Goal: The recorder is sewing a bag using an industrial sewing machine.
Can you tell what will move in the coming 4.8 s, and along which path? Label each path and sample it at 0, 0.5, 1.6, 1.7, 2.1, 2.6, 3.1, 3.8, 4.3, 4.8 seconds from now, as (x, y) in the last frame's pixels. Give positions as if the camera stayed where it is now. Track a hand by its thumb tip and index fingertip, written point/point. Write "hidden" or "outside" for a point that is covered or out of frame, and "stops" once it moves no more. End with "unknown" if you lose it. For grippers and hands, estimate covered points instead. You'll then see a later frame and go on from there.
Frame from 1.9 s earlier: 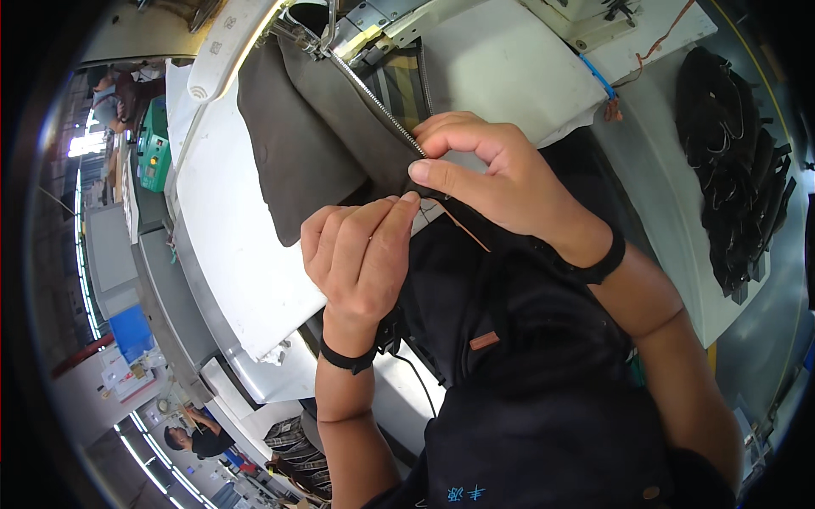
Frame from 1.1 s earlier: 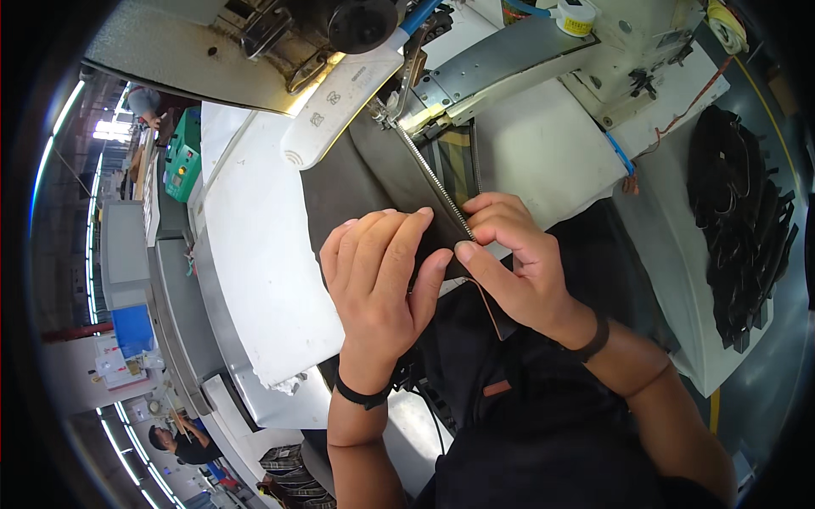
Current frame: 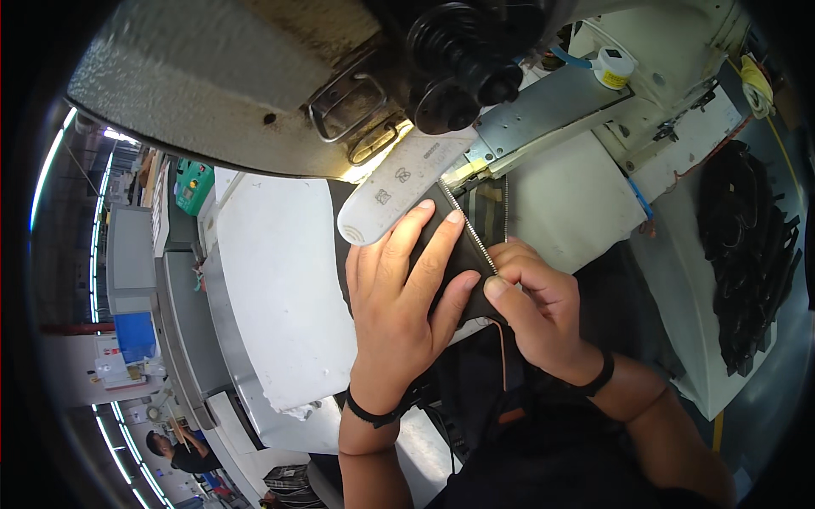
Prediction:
dark olive zippered bag with plaid lining: (446, 252) (428, 239) (405, 232) (405, 231) (407, 219) (424, 200) (421, 202) (417, 223) (402, 203) (417, 207)
left hand: (471, 278)/(456, 221) (490, 306)/(467, 246) (447, 243)/(435, 202) (447, 244)/(436, 203) (435, 227)/(428, 195) (445, 243)/(456, 211) (439, 234)/(446, 203) (450, 216)/(430, 194) (453, 202)/(426, 184) (449, 202)/(425, 187)
right hand: (487, 288)/(496, 296) (481, 278)/(487, 282) (456, 220)/(455, 231) (456, 218)/(454, 231) (449, 202)/(443, 214) (473, 228)/(463, 200) (474, 221)/(470, 207) (472, 195)/(471, 186) (476, 161)/(457, 136) (544, 193)/(529, 164)

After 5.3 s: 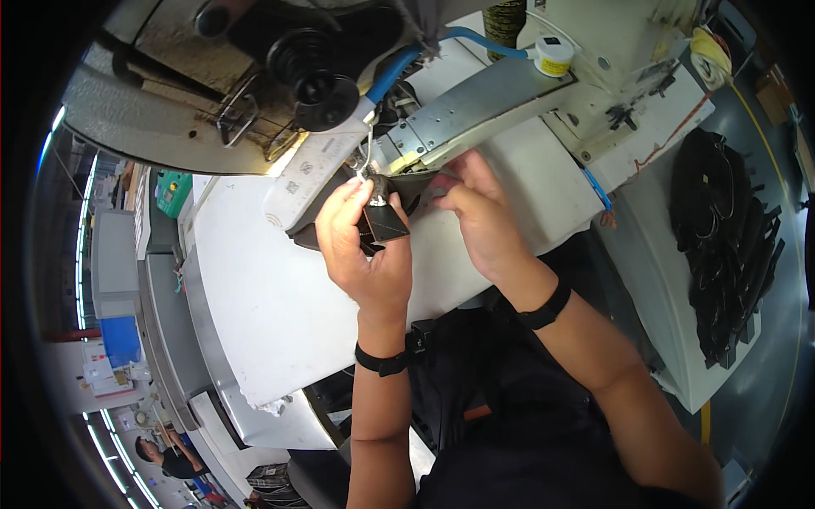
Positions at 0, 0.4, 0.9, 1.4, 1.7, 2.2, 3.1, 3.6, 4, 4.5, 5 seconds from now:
dark olive zippered bag with plaid lining: (369, 206) (372, 209) (382, 208) (386, 206) (376, 206) (362, 200) (347, 184) (361, 199) (372, 206) stops
left hand: (394, 199)/(368, 181) (397, 199)/(369, 183) (400, 198)/(370, 182) (398, 207)/(383, 191) (400, 213)/(387, 194) (398, 209)/(384, 187) (398, 203)/(388, 184) (390, 196)/(365, 185) (351, 184)/(339, 170) (351, 180)/(345, 172) (351, 179)/(352, 171)
right hand: (440, 199)/(429, 148) (443, 183)/(428, 132) (431, 216)/(441, 203) (416, 183)/(436, 187) (405, 158)/(441, 160) (398, 145)/(437, 149) (424, 130)/(458, 136) (416, 169)/(427, 171) (398, 211)/(397, 193) (399, 203)/(402, 194) (388, 196)/(402, 208)

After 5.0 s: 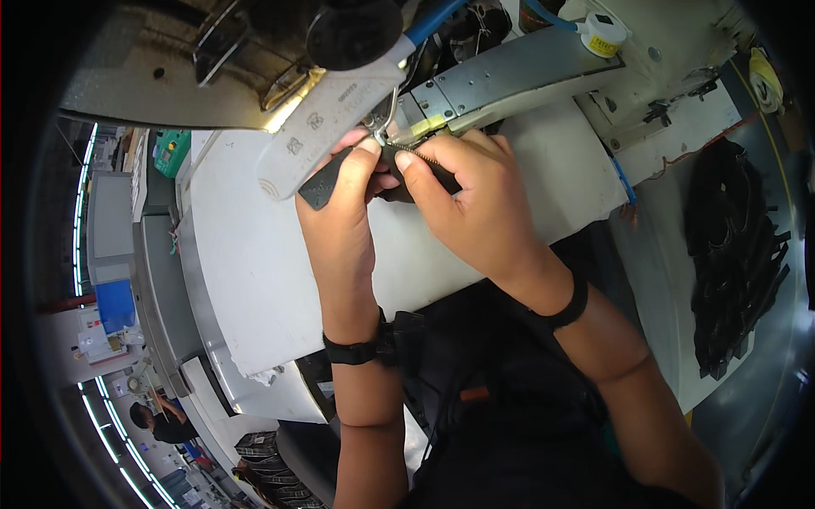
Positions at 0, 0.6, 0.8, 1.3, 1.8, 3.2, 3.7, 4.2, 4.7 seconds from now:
dark olive zippered bag with plaid lining: (388, 172) (401, 177) (406, 176) (410, 174) (413, 176) (414, 178) (418, 167) stops
left hand: (363, 140)/(364, 131) (369, 135)/(372, 133) (371, 136)/(375, 135) (363, 131)/(369, 132) (373, 125)/(375, 126) (373, 140)/(374, 134) (373, 138)/(376, 133) (366, 137)/(373, 132) (367, 133)/(373, 129)
right hand: (405, 162)/(419, 177) (406, 144)/(439, 170) (408, 137)/(447, 173) (406, 128)/(454, 163) (405, 142)/(450, 174) (423, 142)/(459, 150) (412, 126)/(465, 116) (416, 128)/(475, 116) (416, 126)/(473, 119)

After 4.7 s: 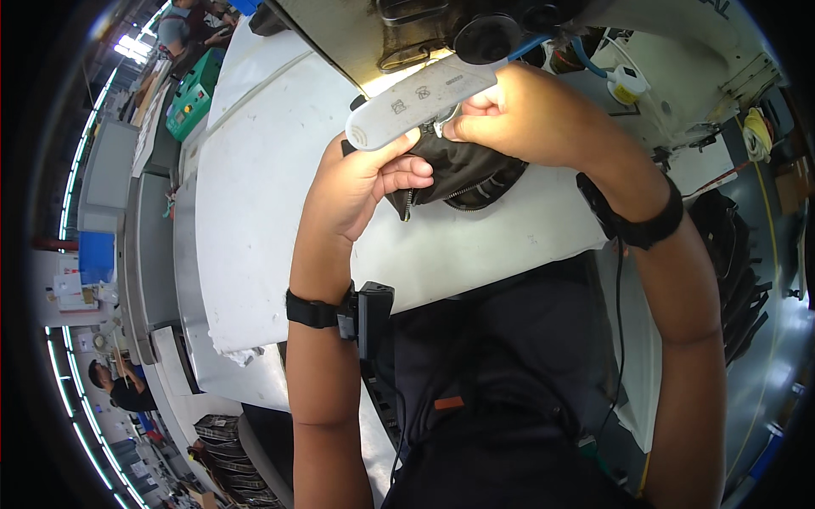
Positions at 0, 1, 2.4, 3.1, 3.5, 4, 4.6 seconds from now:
dark olive zippered bag with plaid lining: (452, 168) (461, 165) (438, 158) (440, 158) (456, 161) (465, 162) (464, 159)
left hand: (410, 128)/(413, 127) (437, 144)/(411, 124) (385, 136)/(403, 138) (410, 122)/(408, 115) (417, 129)/(409, 121) stops
right hand: (455, 132)/(506, 136) (452, 122)/(478, 128) (468, 166)/(484, 170) (479, 155)/(498, 168) (466, 126)/(525, 138) (464, 120)/(522, 132) (473, 122)/(510, 130)

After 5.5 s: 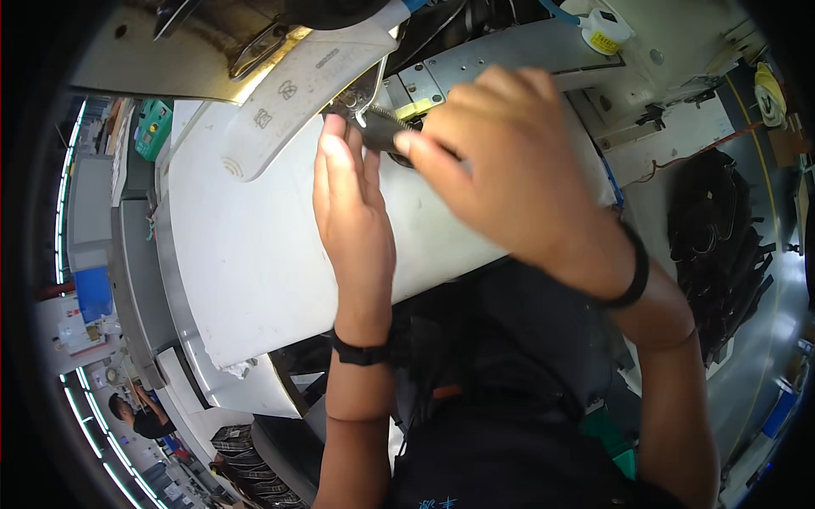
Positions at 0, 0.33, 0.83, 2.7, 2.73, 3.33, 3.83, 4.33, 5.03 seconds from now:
dark olive zippered bag with plaid lining: (388, 134) (396, 136) (407, 124) (389, 128) (391, 128) (385, 134) (392, 146) (383, 155) (386, 161)
left hand: (318, 136)/(341, 109) (326, 98)/(361, 77) (335, 97)/(361, 71) (415, 160)/(348, 94) (414, 161)/(349, 94) (412, 170)/(382, 89) (372, 130)/(364, 86) (366, 123)/(365, 84) (365, 125)/(365, 80)
right hand: (420, 144)/(451, 146) (465, 95)/(453, 66) (438, 45)/(427, 36) (424, 97)/(421, 64) (416, 91)/(416, 57) (389, 86)/(400, 60) (390, 158)/(393, 146) (380, 167)/(383, 157) (386, 151)/(389, 170)

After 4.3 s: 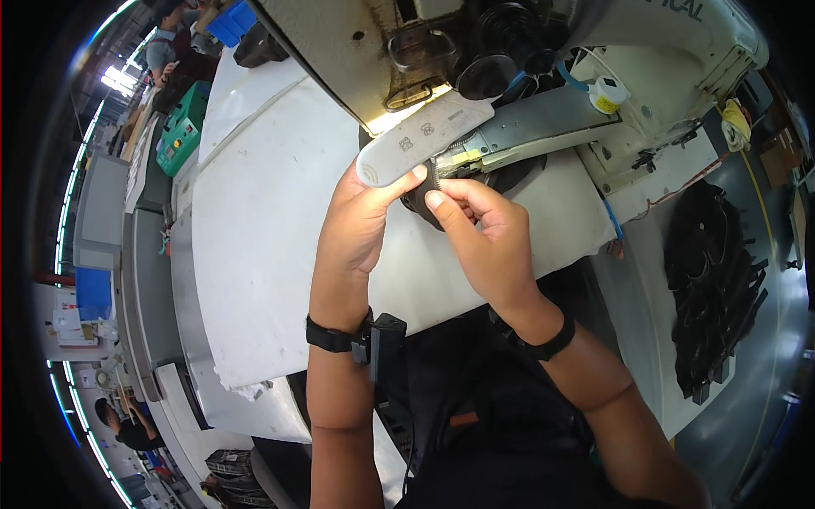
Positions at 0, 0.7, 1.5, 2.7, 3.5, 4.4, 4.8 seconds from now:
dark olive zippered bag with plaid lining: (430, 193) (433, 198) (433, 196) (428, 177) (403, 189) (458, 276) (436, 269)
left hand: (421, 165)/(415, 131) (419, 166)/(413, 128) (420, 161)/(401, 130) (414, 199)/(390, 160) (318, 156)/(318, 139) (411, 304)/(431, 278) (417, 330)/(422, 317)
right hand: (430, 202)/(429, 195) (436, 189)/(435, 206) (438, 177)/(432, 195) (465, 200)/(470, 164) (426, 258)/(473, 217) (514, 270)/(492, 299) (467, 292)/(458, 286)

